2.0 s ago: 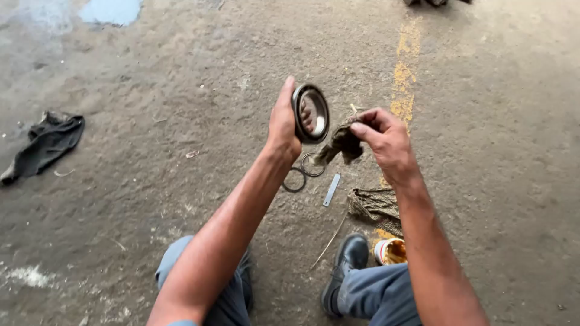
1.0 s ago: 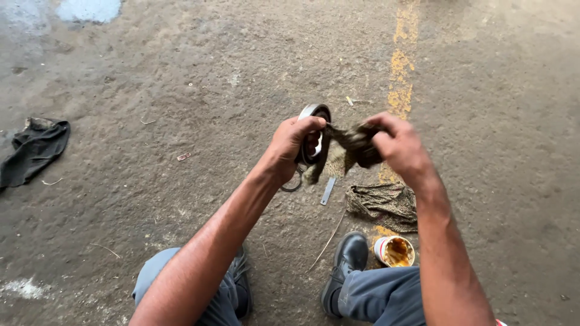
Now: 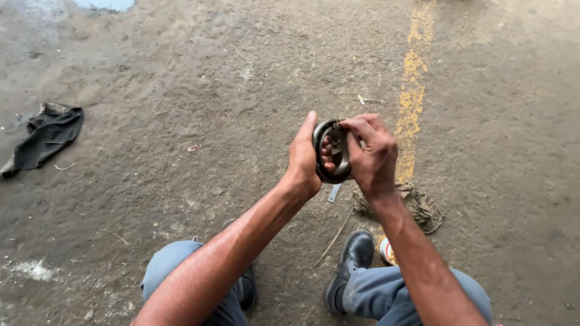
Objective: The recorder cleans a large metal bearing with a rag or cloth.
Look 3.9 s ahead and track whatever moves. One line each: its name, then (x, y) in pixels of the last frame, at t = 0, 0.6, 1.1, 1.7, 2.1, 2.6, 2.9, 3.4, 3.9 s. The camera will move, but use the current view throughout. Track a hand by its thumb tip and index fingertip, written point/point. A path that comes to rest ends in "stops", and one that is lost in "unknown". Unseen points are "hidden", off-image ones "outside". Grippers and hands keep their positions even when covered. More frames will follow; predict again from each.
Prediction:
large metal ball bearing: (333, 151) (333, 151) (332, 151) (335, 152) (335, 159) (337, 162) (348, 149) (338, 151) (336, 154)
dirty olive patterned rag: (338, 140) (338, 134) (336, 123) (340, 123) (337, 125) (348, 143) (360, 171) (339, 140) (335, 123)
left hand: (309, 113)/(321, 139) (312, 112)/(326, 135) (314, 110)/(329, 135) (318, 114)/(334, 138) (322, 116)/(335, 136) (330, 111)/(348, 144) (330, 107)/(359, 130) (316, 113)/(335, 130) (319, 114)/(336, 135)
right hand: (349, 131)/(344, 123) (345, 132)/(341, 124) (342, 136)/(341, 126) (351, 132)/(348, 125) (342, 145)/(341, 137) (352, 145)/(348, 140) (372, 133)/(371, 124) (357, 132)/(351, 127) (348, 134)/(343, 131)

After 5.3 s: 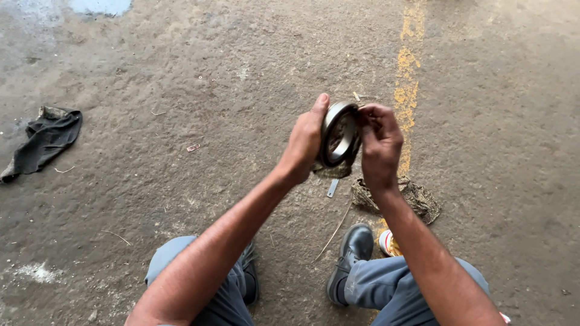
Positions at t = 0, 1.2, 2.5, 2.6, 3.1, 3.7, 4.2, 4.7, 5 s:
large metal ball bearing: (340, 134) (329, 152) (328, 153) (325, 150) (328, 148) (319, 138) (300, 105) (305, 111) (310, 116)
dirty olive patterned rag: (337, 166) (332, 155) (323, 131) (321, 128) (330, 137) (326, 163) (300, 168) (347, 132) (341, 135)
left hand: (319, 98)/(338, 130) (312, 112)/(332, 126) (308, 114)/(327, 128) (304, 112)/(326, 127) (309, 108)/(331, 126) (297, 95)/(320, 115) (278, 72)/(290, 98) (324, 97)/(314, 100) (329, 108)/(319, 107)
right hand: (363, 118)/(364, 111) (331, 134)/(325, 132) (333, 133)/(331, 129) (332, 132)/(330, 128) (341, 126)/(341, 120) (333, 135)/(335, 122) (325, 146)/(316, 136) (381, 106)/(369, 92) (367, 103)/(360, 96)

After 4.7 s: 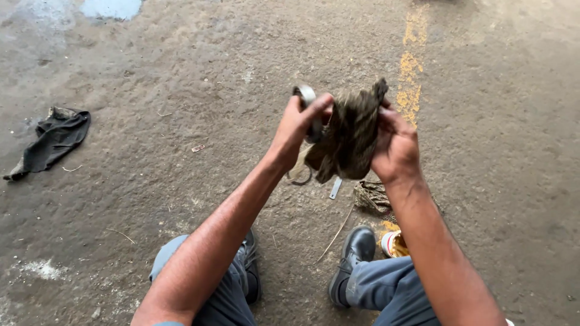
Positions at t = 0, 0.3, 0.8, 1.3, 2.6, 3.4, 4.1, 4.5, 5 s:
large metal ball bearing: (308, 113) (313, 118) (283, 104) (298, 122) (329, 134) (333, 151) (329, 151) (328, 149) (340, 131)
dirty olive patterned rag: (350, 134) (344, 137) (312, 118) (349, 131) (358, 151) (334, 169) (321, 180) (321, 179) (349, 156)
left hand: (326, 99)/(317, 102) (331, 111)/(321, 109) (298, 90)/(292, 90) (301, 89)/(299, 106) (313, 92)/(316, 121) (322, 106)/(328, 139) (316, 110)/(329, 135) (318, 108)/(331, 136) (316, 85)/(355, 109)
right hand: (383, 109)/(371, 94) (369, 106)/(362, 98) (310, 149)/(318, 139) (409, 95)/(411, 97) (369, 112)/(380, 110) (345, 128)/(341, 126) (334, 142)/(328, 134) (333, 134)/(332, 126) (362, 115)/(359, 109)

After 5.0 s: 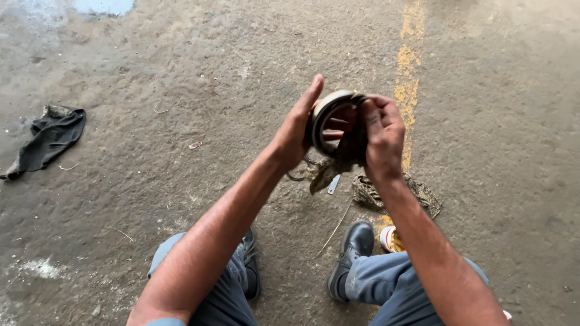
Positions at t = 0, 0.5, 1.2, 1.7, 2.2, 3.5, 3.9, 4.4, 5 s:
large metal ball bearing: (337, 124) (330, 129) (328, 138) (326, 143) (329, 144) (323, 141) (321, 144) (325, 142) (319, 136)
dirty olive patterned rag: (347, 149) (345, 154) (338, 158) (335, 163) (322, 177) (323, 173) (321, 177) (320, 172) (322, 172)
left hand: (313, 76)/(352, 101) (304, 94)/(324, 118) (311, 100)/(329, 124) (317, 102)/(324, 130) (315, 108)/(326, 135) (308, 109)/(336, 126) (308, 110)/(333, 128) (309, 107)/(328, 134) (303, 102)/(326, 117)
right hand: (360, 107)/(357, 101) (354, 112)/(350, 107) (345, 116)/(336, 108) (338, 125)/(331, 122) (336, 126)/(332, 124) (330, 130)/(329, 122) (325, 131)/(325, 127) (329, 126)/(330, 123) (320, 128)/(321, 123)

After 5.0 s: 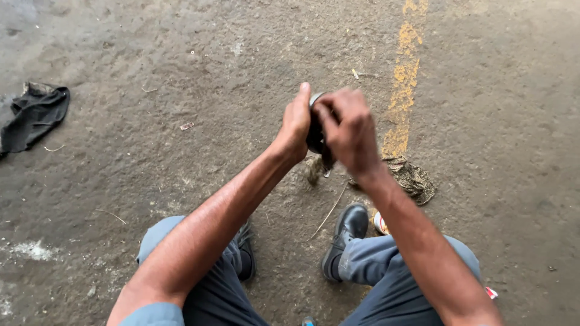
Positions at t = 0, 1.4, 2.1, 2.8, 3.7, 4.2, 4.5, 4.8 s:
large metal ball bearing: (317, 123) (323, 131) (327, 129) (325, 122) (313, 108) (304, 96) (308, 95) (301, 92)
dirty olive patterned rag: (321, 161) (322, 169) (331, 158) (333, 153) (319, 154) (308, 158) (318, 156) (308, 157)
left hand: (301, 87)/(325, 102) (310, 92)/(327, 111) (312, 91)/(324, 113) (301, 85)/(314, 109) (286, 74)/(304, 99) (273, 67)/(293, 94) (279, 69)/(307, 84) (267, 63)/(288, 85)
right hand: (319, 114)/(320, 110) (322, 123)/(326, 117) (338, 103)/(345, 102) (341, 101)/(345, 97) (333, 115)/(332, 109) (315, 131)/(312, 128) (322, 119)/(322, 119) (313, 129)/(312, 117)

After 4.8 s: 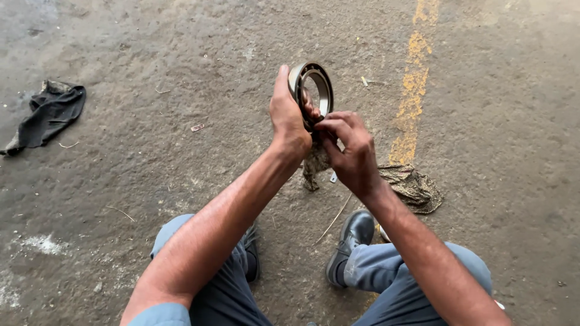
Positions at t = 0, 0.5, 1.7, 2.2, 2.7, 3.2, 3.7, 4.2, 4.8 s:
large metal ball bearing: (312, 97) (313, 93) (323, 98) (320, 100) (324, 117) (332, 135) (328, 121) (323, 105) (334, 121)
dirty olive patterned rag: (316, 160) (315, 158) (324, 147) (325, 149) (331, 153) (332, 111) (372, 100) (373, 115) (344, 128)
left hand: (280, 68)/(299, 90) (279, 63)/(298, 89) (296, 75)/(325, 88) (294, 75)/(319, 92) (297, 85)/(326, 91) (313, 100)/(323, 120) (312, 85)/(325, 111) (345, 97)/(342, 93) (347, 109)/(340, 119)
right hand: (322, 133)/(322, 122) (326, 128)/(326, 117) (338, 117)/(342, 114) (335, 123)/(341, 119) (346, 112)/(351, 111) (347, 110)/(353, 106) (410, 96)/(416, 84) (428, 85)/(420, 73) (391, 103)/(401, 82)

